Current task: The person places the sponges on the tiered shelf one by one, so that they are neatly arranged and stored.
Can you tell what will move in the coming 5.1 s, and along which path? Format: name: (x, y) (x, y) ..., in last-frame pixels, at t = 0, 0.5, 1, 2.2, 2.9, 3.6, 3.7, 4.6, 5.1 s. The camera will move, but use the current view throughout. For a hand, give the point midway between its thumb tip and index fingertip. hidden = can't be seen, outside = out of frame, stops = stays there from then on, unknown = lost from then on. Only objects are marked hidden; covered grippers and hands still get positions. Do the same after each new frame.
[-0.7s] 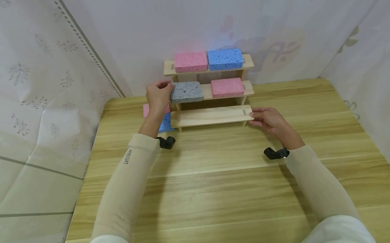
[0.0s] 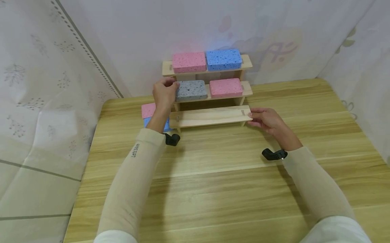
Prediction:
pink sponge: (151, 110) (151, 110) (151, 110) (151, 110) (151, 110) (151, 110) (151, 110) (152, 107) (146, 102)
left hand: (171, 80) (173, 80) (169, 77) (137, 96) (135, 115) (135, 116) (135, 115) (136, 113) (127, 106)

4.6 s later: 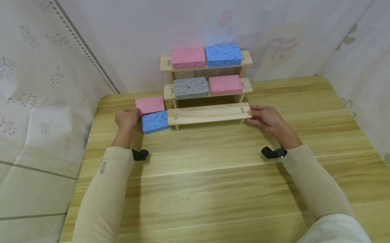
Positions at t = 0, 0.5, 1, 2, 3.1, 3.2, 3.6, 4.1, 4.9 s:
pink sponge: (150, 105) (144, 100) (143, 101) (163, 114) (193, 112) stops
left hand: (133, 110) (124, 103) (123, 102) (143, 115) (174, 111) (175, 111) (175, 112) (168, 111) (142, 112)

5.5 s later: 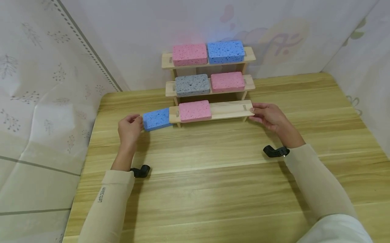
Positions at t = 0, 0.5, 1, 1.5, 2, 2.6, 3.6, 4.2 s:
blue sponge: (157, 119) (156, 119) (154, 118) (147, 114) (160, 110) (195, 111) (222, 108) (228, 106)
left hand: (135, 116) (138, 121) (136, 119) (126, 115) (136, 111) (171, 109) (202, 106) (210, 102)

